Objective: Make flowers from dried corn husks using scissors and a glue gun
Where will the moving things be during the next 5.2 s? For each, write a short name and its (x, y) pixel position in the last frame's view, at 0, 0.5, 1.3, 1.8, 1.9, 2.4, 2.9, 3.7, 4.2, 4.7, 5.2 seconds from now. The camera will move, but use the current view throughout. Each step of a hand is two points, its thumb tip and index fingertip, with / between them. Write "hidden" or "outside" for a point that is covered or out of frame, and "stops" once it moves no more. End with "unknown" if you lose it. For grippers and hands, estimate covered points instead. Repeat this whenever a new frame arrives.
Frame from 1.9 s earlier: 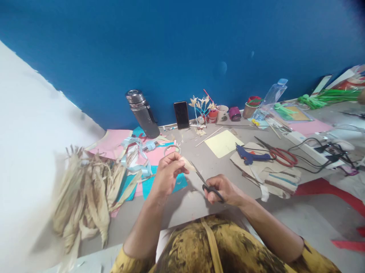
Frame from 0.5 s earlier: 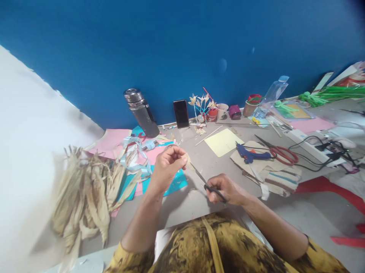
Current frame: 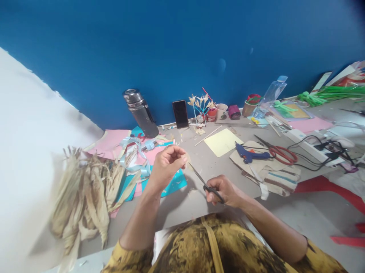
black-handled scissors: (205, 184) (203, 185) (206, 185) (206, 185) (205, 185) (218, 160) (212, 162) (216, 167) (214, 166) (218, 167) (214, 170)
small pale corn husk piece: (186, 160) (186, 165) (190, 165) (195, 172) (195, 172) (200, 166) (196, 171) (198, 176) (194, 172) stops
left hand: (187, 159)/(184, 157) (185, 161)/(180, 159) (187, 164)/(180, 163) (192, 169)/(184, 169) (191, 168)/(183, 168) (198, 171)/(191, 175) (193, 176)/(191, 180) (197, 179)/(193, 180) (197, 178)/(192, 180) (201, 176)/(196, 179) (196, 175)/(194, 180)
right hand: (204, 200)/(211, 201) (201, 200)/(210, 202) (206, 201)/(210, 202) (206, 200)/(211, 201) (204, 199)/(212, 202) (203, 171)/(204, 166) (199, 174)/(201, 170) (203, 178)/(203, 174) (201, 177)/(201, 174) (203, 176)/(206, 174) (200, 182)/(205, 178)

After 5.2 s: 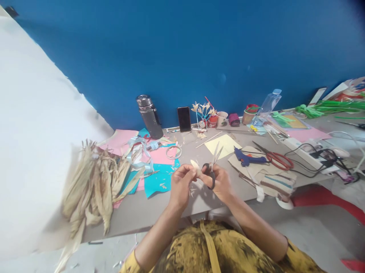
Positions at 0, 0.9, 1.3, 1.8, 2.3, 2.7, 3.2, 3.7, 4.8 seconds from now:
black-handled scissors: (212, 166) (202, 182) (202, 182) (216, 168) (212, 169) (216, 164) (201, 180) stops
small pale corn husk piece: (195, 166) (190, 165) (190, 165) (199, 170) (197, 181) (205, 187) (193, 161) (194, 162) (195, 166)
left hand: (195, 169)/(193, 174) (191, 171)/(189, 174) (192, 170)/(189, 175) (198, 171)/(196, 176) (190, 167)/(195, 175) (205, 186)/(204, 188) (193, 165)/(189, 169) (194, 165)/(191, 170) (195, 169)/(192, 173)
right hand: (198, 176)/(203, 174) (197, 193)/(206, 198) (198, 194)/(208, 201) (203, 177)/(205, 174) (203, 185)/(205, 181) (208, 181)/(208, 177) (200, 188)/(200, 197) (197, 189)/(202, 198) (199, 192)/(206, 204)

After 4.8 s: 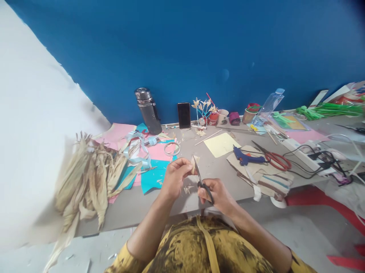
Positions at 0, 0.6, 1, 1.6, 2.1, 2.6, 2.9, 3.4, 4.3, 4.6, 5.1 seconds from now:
black-handled scissors: (201, 180) (207, 174) (215, 162) (201, 175) (203, 177) (204, 180) (204, 181) (203, 185) (201, 173) (196, 172) (198, 167)
small pale corn husk piece: (193, 163) (193, 164) (196, 166) (190, 158) (191, 160) (191, 161) (189, 162) (189, 164) (199, 169) (193, 166) (185, 158)
left hand: (193, 167)/(190, 170) (194, 167)/(191, 170) (198, 171)/(196, 167) (194, 159)/(190, 162) (197, 164)/(192, 166) (195, 168)/(194, 168) (194, 167)/(191, 169) (193, 172)/(192, 172) (202, 173)/(201, 173) (199, 168)/(197, 170) (191, 160)/(189, 161)
right hand: (197, 190)/(203, 201) (202, 181)/(204, 191) (204, 172)/(205, 170) (195, 185)/(198, 186) (198, 187)/(201, 192) (201, 193)/(206, 197) (199, 193)/(207, 199) (200, 199)/(206, 202) (196, 181)/(206, 184) (188, 180)/(198, 183) (197, 176)/(194, 175)

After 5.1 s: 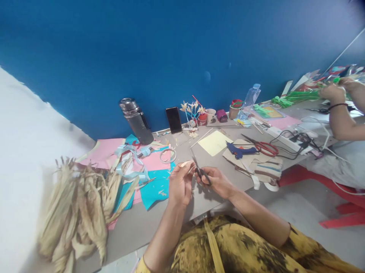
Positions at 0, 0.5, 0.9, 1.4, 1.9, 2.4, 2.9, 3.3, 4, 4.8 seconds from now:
black-handled scissors: (199, 170) (200, 174) (203, 172) (207, 164) (204, 167) (202, 166) stops
small pale corn husk piece: (185, 164) (188, 162) (189, 164) (192, 158) (190, 158) (201, 174) (207, 178) (207, 178) (207, 176) (207, 175)
left hand: (191, 165)/(189, 165) (194, 162)/(189, 165) (196, 164)/(193, 166) (197, 162)/(191, 163) (193, 164)/(188, 163) (205, 176)/(196, 173) (209, 179)/(205, 182) (207, 182)/(202, 181) (206, 180)/(202, 181) (209, 177)/(205, 179)
right hand: (200, 179)/(197, 178) (197, 184)/(203, 186) (197, 179)/(206, 184) (210, 172)/(213, 164) (209, 177)/(210, 170) (201, 175)/(199, 165) (207, 180)/(208, 171) (216, 160)/(207, 166) (212, 159)/(208, 165) (207, 174)/(207, 168)

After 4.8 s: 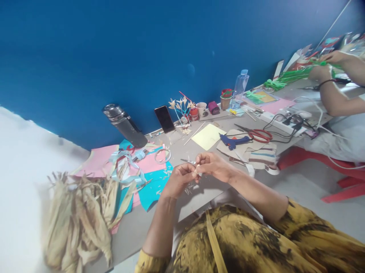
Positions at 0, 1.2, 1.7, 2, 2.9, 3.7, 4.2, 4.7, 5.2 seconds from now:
small pale corn husk piece: (197, 171) (196, 172) (193, 164) (178, 153) (165, 147) (166, 149) (163, 148) (164, 148) (176, 158)
left hand: (199, 174)/(197, 176) (199, 175)/(195, 177) (193, 167)/(192, 170) (182, 157)/(179, 158) (168, 151)/(168, 152) (172, 152)/(172, 155) (168, 151)/(168, 153) (166, 156)/(164, 157) (176, 157)/(176, 155)
right hand: (196, 171)/(198, 164) (195, 164)/(196, 165) (198, 151)/(200, 157) (181, 156)/(185, 156) (167, 151)/(171, 151) (170, 150)/(172, 151) (186, 146)/(187, 147) (186, 148)/(186, 150) (191, 145)/(190, 146)

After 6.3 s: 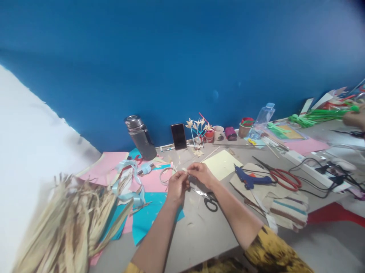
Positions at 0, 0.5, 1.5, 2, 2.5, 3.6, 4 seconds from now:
left hand: (189, 173)/(186, 175) (186, 173)/(184, 175) (187, 172)/(185, 175) (190, 172)/(187, 174) (187, 170)/(184, 173) (188, 171)/(184, 172) (186, 171)/(180, 168)
right hand: (187, 172)/(187, 173) (202, 157)/(200, 153) (202, 157)/(202, 155) (192, 166)/(191, 162) (192, 164)/(192, 165) (189, 166)/(191, 168) (185, 171)/(188, 171)

